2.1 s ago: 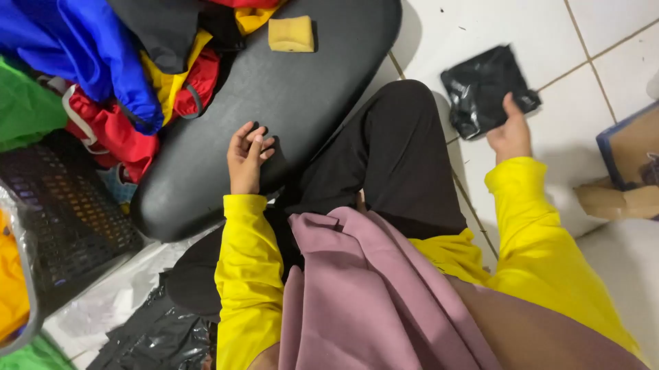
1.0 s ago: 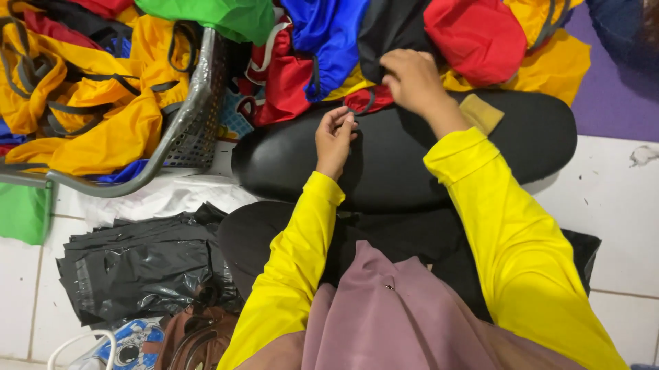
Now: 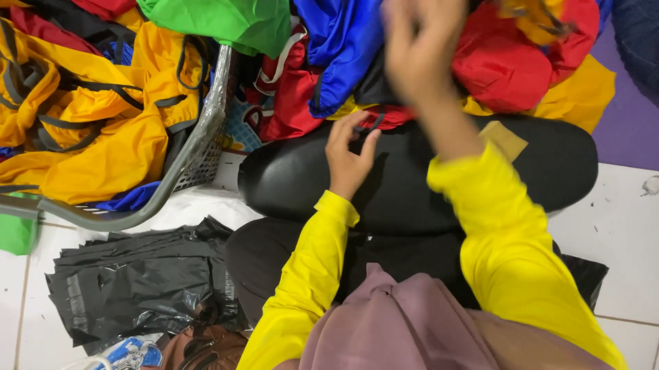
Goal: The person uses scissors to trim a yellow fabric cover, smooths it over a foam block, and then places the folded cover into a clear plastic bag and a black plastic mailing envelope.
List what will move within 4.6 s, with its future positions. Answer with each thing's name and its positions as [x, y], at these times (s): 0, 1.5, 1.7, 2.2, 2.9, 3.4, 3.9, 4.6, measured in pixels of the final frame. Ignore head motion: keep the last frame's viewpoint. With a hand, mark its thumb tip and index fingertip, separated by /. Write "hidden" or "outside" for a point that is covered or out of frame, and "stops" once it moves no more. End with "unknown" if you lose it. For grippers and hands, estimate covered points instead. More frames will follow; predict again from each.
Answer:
yellow fabric cover with gray elastic trim: [535, 16] [361, 154] [356, 155] [364, 179] [383, 193] [394, 201] [419, 218] [466, 294]
left hand: [379, 132]/[367, 113] [391, 160]/[366, 151] [386, 158]/[365, 151] [424, 215]/[397, 231] [392, 185]/[393, 183] [387, 177]/[394, 184] [417, 200]/[415, 190] [449, 259]/[453, 250]
right hand: [371, 47]/[386, 63] [424, 178]/[440, 156] [416, 180]/[428, 159] [470, 158]/[454, 161] [505, 158]/[496, 185] [592, 219]/[587, 203] [570, 333]/[575, 320] [561, 329]/[572, 315]

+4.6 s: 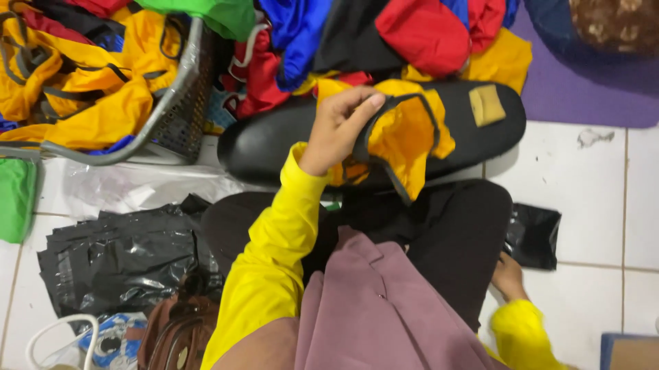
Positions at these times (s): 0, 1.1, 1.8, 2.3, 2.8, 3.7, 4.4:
yellow fabric cover with gray elastic trim: [391, 134] [353, 68] [354, 59] [336, 42] [334, 46] [338, 50] [340, 51]
black-handled scissors: hidden [404, 84] [416, 101] [377, 91] [375, 92] stops
left hand: [376, 101]/[381, 102] [369, 81]/[369, 84] [357, 80]/[367, 71] [351, 66]/[353, 50] [354, 73]/[357, 59] [349, 69]/[350, 64] [352, 72]/[351, 65]
right hand: [496, 265]/[504, 255] [376, 89]/[400, 73] [384, 111]/[403, 81] [363, 97]/[375, 77] stops

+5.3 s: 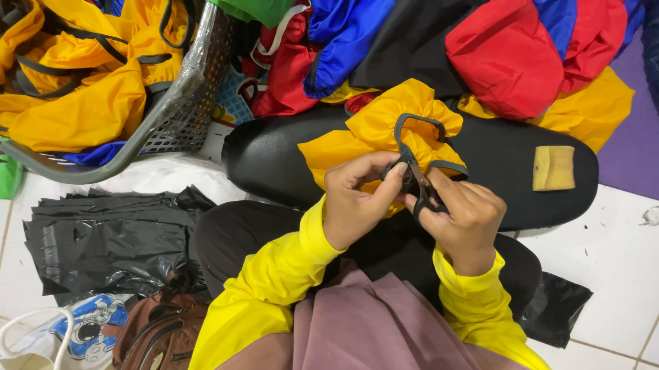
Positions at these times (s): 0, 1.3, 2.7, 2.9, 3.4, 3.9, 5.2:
yellow fabric cover with gray elastic trim: [389, 134] [394, 135] [402, 145] [389, 155] [357, 222] outside [397, 349]
black-handled scissors: [421, 187] [427, 191] [521, 178] [522, 173] [532, 296] outside [488, 352]
left hand: [403, 166]/[403, 156] [408, 168]/[409, 161] [385, 161]/[397, 151] [381, 166]/[396, 158] [433, 323]/[456, 309] outside [371, 342]/[396, 330]
right hand: [404, 185]/[426, 171] [412, 190]/[431, 183] [477, 157]/[516, 141] [466, 157]/[509, 139] [451, 303]/[519, 230] outside [439, 324]/[524, 352]

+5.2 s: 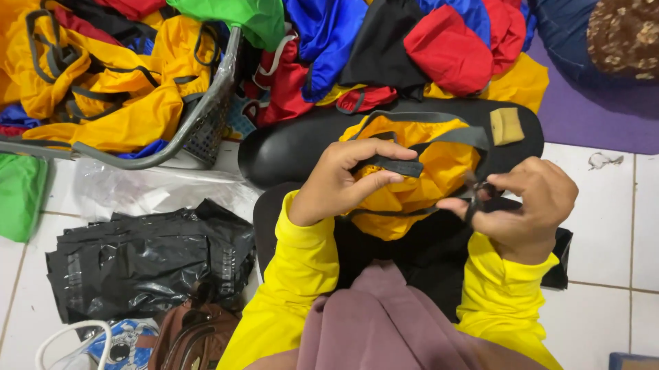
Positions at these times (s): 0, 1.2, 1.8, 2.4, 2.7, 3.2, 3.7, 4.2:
black-handled scissors: [477, 195] [449, 196] [440, 195] [441, 201] [441, 203] [440, 203] [439, 200] [442, 206]
left hand: [395, 180]/[407, 156] [398, 182]/[411, 163] [396, 177]/[399, 138] [399, 188]/[396, 144] [400, 187]/[396, 143] [400, 191]/[395, 147] [400, 189]/[395, 148] [391, 191]/[386, 150]
right hand: [440, 193]/[497, 181] [435, 185]/[471, 193] [437, 181]/[458, 192] [423, 201]/[457, 197] [427, 199]/[456, 198] [426, 199]/[459, 202] [441, 194]/[458, 192] [441, 198]/[460, 199]

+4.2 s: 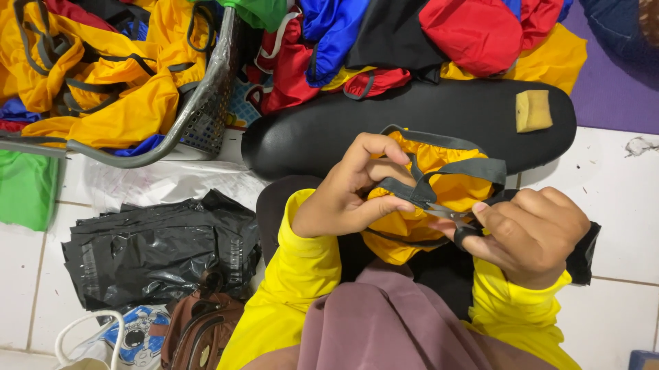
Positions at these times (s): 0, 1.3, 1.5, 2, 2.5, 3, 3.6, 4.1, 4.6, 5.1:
yellow fabric cover with gray elastic trim: [432, 193] [398, 199] [384, 208] [376, 202] [430, 164] [348, 157] [350, 149] [359, 169] [372, 158] [374, 143]
black-handled scissors: [458, 218] [514, 202] [467, 189] [448, 189] [567, 209] [456, 170] [478, 157] [510, 160] [505, 159] [438, 167]
left hand: [402, 205]/[398, 160] [368, 197]/[367, 149] [370, 199]/[371, 160] [376, 215]/[375, 148] [309, 168]/[310, 150] [327, 143]/[334, 144] [280, 146]/[294, 124] [272, 145]/[282, 145] [294, 125]/[300, 114] [389, 142]/[391, 126]
right hand: [458, 209]/[480, 212] [454, 205]/[516, 180] [424, 206]/[467, 156] [425, 203]/[429, 186] [544, 190]/[560, 185] [411, 184]/[429, 139] [455, 171]/[452, 159] [493, 169]/[484, 158] [484, 162]/[482, 157] [408, 173]/[438, 121]

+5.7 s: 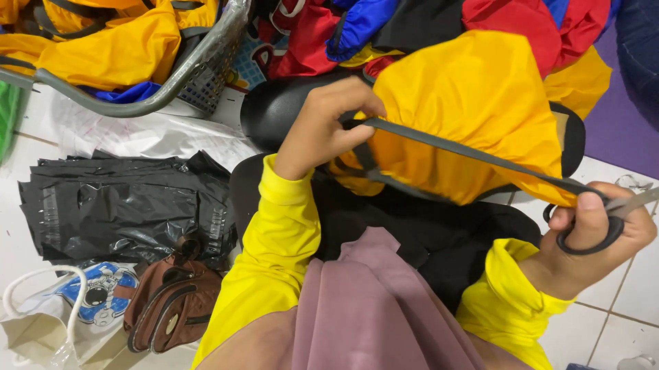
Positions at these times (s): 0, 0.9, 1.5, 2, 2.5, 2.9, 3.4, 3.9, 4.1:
yellow fabric cover with gray elastic trim: [463, 118] [495, 137] [414, 101] [421, 101] [420, 97] [420, 96] [385, 98] [427, 99] [437, 94]
black-handled scissors: [613, 211] [632, 237] [575, 265] hidden hidden hidden hidden hidden hidden
small yellow foam piece: [561, 128] [561, 128] [561, 128] [561, 128] [561, 128] [548, 139] [537, 173] [525, 208] [532, 200]
left hand: [372, 129]/[381, 114] [390, 149]/[392, 157] [408, 154]/[412, 155] [413, 162]/[419, 155] [412, 158]/[417, 154] [419, 163]/[425, 160] [270, 81]/[237, 115] [271, 64]/[293, 56] [256, 87]/[289, 76]
right hand: [592, 194]/[587, 191] [636, 216]/[629, 216] [549, 255]/[574, 278] [486, 280]/[486, 290] [521, 289]/[514, 290] [556, 146]/[588, 125] [534, 166]/[520, 184] [567, 172]/[547, 153] [571, 165]/[558, 147]

